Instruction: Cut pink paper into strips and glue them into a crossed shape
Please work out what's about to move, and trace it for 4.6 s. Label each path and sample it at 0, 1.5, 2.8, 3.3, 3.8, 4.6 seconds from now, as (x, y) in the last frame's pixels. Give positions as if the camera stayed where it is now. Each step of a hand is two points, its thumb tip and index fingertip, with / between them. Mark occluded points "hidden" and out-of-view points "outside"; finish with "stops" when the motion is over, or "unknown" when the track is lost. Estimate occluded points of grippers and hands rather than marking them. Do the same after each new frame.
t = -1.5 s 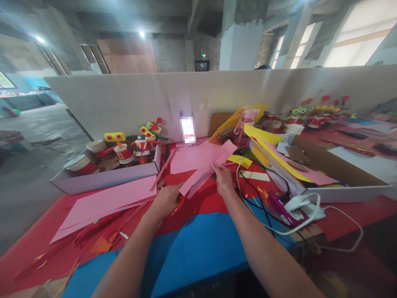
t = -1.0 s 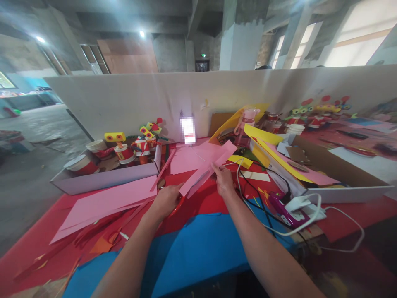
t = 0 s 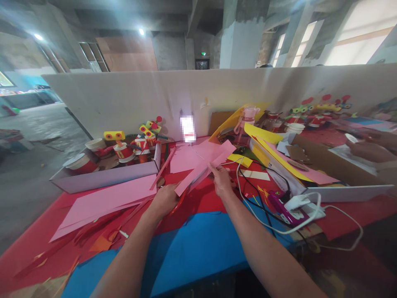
pink paper strip: (206, 167) (204, 169) (204, 170) (199, 172) (199, 172) (195, 174)

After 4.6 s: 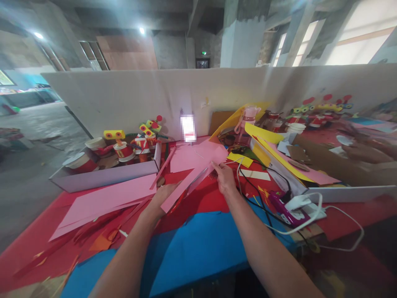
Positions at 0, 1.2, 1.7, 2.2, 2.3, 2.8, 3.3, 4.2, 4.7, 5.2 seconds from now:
pink paper strip: (195, 174) (193, 175) (192, 176) (191, 177) (190, 178) (189, 178) (189, 179) (186, 176) (185, 177) (184, 179)
left hand: (180, 193)/(182, 194) (178, 192)/(183, 190) (179, 191)/(183, 184) (177, 190)/(183, 183) (176, 190)/(182, 181) (176, 192)/(180, 185) (177, 191)/(182, 181) (180, 189)/(185, 184) (179, 190)/(181, 193) unknown

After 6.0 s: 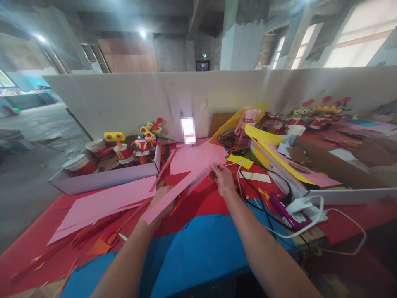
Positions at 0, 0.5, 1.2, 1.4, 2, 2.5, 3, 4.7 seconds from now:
pink paper strip: (183, 184) (181, 187) (181, 187) (181, 188) (180, 192) (176, 201) (173, 202) (173, 205)
left hand: (176, 191)/(178, 197) (178, 194)/(180, 194) (177, 195)/(180, 195) (177, 195)/(179, 199) (177, 194)/(182, 184) stops

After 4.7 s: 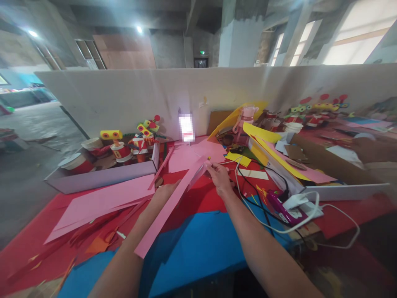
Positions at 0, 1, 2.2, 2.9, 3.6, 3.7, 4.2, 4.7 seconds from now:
pink paper strip: (171, 204) (168, 210) (174, 219) (185, 220) (184, 216) (184, 218) (186, 204) (205, 223)
pink paper strip: hidden hidden hidden (170, 208) (169, 225) (169, 224) (166, 226) (151, 223)
yellow-handled scissors: hidden hidden (180, 189) (168, 172) (166, 177) stops
right hand: (205, 163)/(204, 167) (202, 165)/(203, 170) (200, 167)/(200, 170) (212, 161)/(208, 163) (195, 169)/(188, 167) (191, 171)/(183, 174) (222, 157)/(217, 155) (200, 170)/(195, 180)

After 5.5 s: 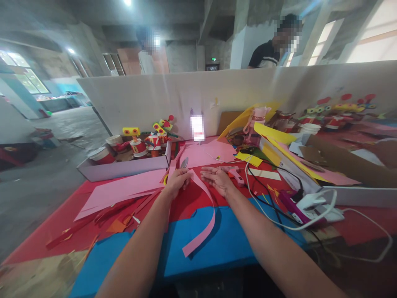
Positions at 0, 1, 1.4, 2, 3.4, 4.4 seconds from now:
pink paper strip: (211, 199) (203, 177) (233, 173) (193, 178) (234, 197) (234, 192)
pink paper strip: (169, 211) (168, 211) (167, 217) hidden (167, 219) (166, 219)
left hand: (195, 172)/(189, 179) (180, 164)/(177, 169) (194, 176)/(190, 177) unknown
right hand: (202, 174)/(203, 168) (208, 166)/(210, 162) (195, 186)/(192, 181) (191, 187)/(197, 178) (195, 177)/(198, 180) (194, 175)/(199, 179)

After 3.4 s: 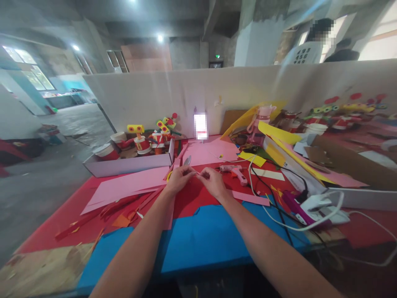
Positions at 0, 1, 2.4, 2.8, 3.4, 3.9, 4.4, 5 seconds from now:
left hand: (197, 172)/(197, 175) (199, 172)/(196, 166) (195, 169)/(194, 173) (200, 171)/(197, 175) (196, 168)/(195, 172) (194, 167)/(191, 172) (197, 169)/(193, 175) (191, 164)/(191, 169)

